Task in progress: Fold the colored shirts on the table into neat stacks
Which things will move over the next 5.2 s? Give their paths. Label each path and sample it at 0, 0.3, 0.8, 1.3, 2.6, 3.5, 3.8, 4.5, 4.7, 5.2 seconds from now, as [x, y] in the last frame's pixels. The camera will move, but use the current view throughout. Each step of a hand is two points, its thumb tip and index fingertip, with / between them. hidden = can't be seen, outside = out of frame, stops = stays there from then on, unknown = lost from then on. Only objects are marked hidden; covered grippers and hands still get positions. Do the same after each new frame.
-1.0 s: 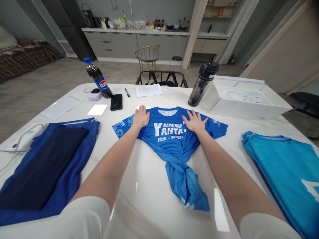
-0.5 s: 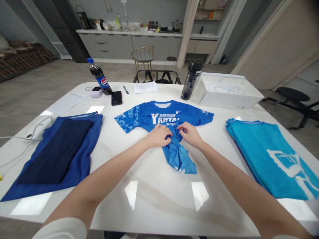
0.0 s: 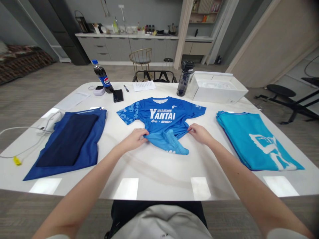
blue Yantai marathon T-shirt: [163, 123] [163, 125] [164, 135] [167, 141] [167, 144] [167, 145] [166, 141] [164, 131] [165, 131] [166, 134]
left hand: [147, 139]/[148, 138] [156, 145]/[156, 132] [140, 169]/[144, 166] [140, 185]/[133, 182] [149, 137]/[148, 130] [141, 109]/[138, 106] [130, 105]/[127, 104] [129, 96]/[126, 97] [150, 101]/[150, 101] [164, 115]/[165, 109]
right hand: [189, 131]/[187, 131] [179, 143]/[175, 138] [188, 156]/[185, 155] [204, 174]/[210, 180] [187, 138]/[188, 137] [185, 108]/[187, 106] [191, 105]/[194, 105] [195, 98]/[197, 99] [178, 100]/[179, 100] [166, 114]/[166, 108]

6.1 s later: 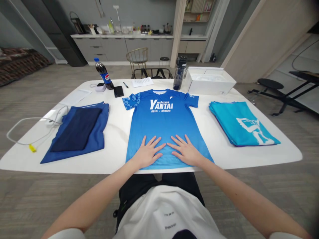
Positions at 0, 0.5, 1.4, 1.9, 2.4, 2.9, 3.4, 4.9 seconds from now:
blue Yantai marathon T-shirt: [164, 126] [165, 129] [166, 122] [168, 123] [166, 109] [158, 123] [157, 120] [158, 130]
left hand: [162, 155]/[166, 145] [159, 140]/[162, 134] [175, 93]/[176, 91] [175, 92]/[175, 92] unknown
right hand: [173, 153]/[167, 144] [182, 140]/[180, 140] [194, 96]/[196, 95] [198, 100]/[201, 103] [164, 76]/[167, 80] [171, 94]/[167, 93] [169, 86]/[167, 86] [187, 144]/[191, 144]

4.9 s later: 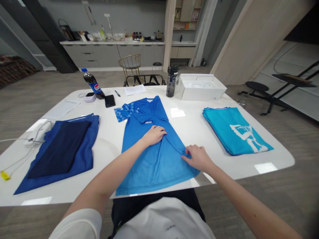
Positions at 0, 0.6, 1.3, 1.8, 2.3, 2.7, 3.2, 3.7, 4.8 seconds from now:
blue Yantai marathon T-shirt: [152, 143] [152, 143] [149, 147] [148, 145] [148, 144] [149, 143] [149, 137] stops
left hand: [163, 135]/[167, 135] [175, 146]/[175, 144] [163, 139]/[165, 139] [160, 160]/[163, 159] [163, 178]/[167, 169] [144, 119]/[144, 115] [146, 109]/[143, 110] [144, 100]/[142, 101] [120, 110]/[118, 111]
right hand: [183, 156]/[187, 156] [200, 175]/[193, 166] [186, 181]/[185, 179] [172, 187]/[173, 185] [173, 181]/[173, 181] [169, 138]/[168, 139] [155, 98]/[154, 95] [160, 95]/[160, 96] [138, 101]/[137, 98]

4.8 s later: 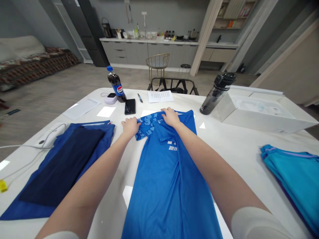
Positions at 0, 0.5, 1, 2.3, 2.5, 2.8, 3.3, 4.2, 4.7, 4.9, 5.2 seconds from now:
blue Yantai marathon T-shirt: [167, 166] [170, 169] [177, 168] [177, 177] [179, 190] [181, 199] [180, 206] [191, 208] [191, 203] [191, 203] [193, 209]
left hand: [140, 123]/[137, 122] [175, 112]/[173, 113] [175, 119]/[175, 116] [176, 135]/[178, 131] [172, 157]/[170, 154] [162, 195]/[155, 189] outside outside outside outside outside
right hand: [163, 114]/[162, 110] [170, 111]/[168, 110] [192, 129]/[195, 129] [187, 135]/[186, 130] [183, 152]/[180, 146] [176, 181]/[171, 174] [160, 196]/[157, 190] [190, 203]/[184, 197] [190, 228]/[186, 208] [192, 229]/[190, 208] outside

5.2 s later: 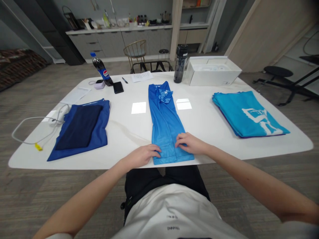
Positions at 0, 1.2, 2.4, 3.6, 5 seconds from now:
blue Yantai marathon T-shirt: [167, 123] [164, 107] [160, 97] [163, 99] [169, 126]
left hand: [151, 154]/[161, 159] [157, 103]/[155, 105] [161, 98]/[160, 94] [151, 118]/[154, 117] unknown
right hand: [179, 145]/[176, 148] [171, 103]/[174, 105] [162, 97]/[162, 94] [175, 116]/[174, 116] [174, 105]/[179, 104]

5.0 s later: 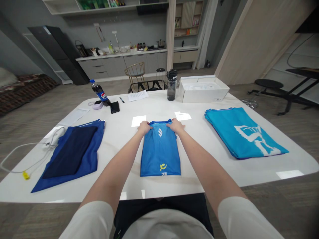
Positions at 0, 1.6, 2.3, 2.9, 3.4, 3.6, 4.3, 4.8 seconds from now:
blue Yantai marathon T-shirt: [160, 147] [250, 130] [245, 132] stops
dark navy garment: [71, 150] [71, 150] [71, 150] [75, 149] [68, 143] [111, 126] [160, 142] [159, 143]
right hand: [167, 124]/[172, 121] [255, 98]/[256, 93] [166, 137]/[165, 138] [105, 143]/[108, 143] [121, 132]/[123, 132] [158, 120]/[158, 120] [166, 143]/[167, 143] [162, 131]/[164, 129]

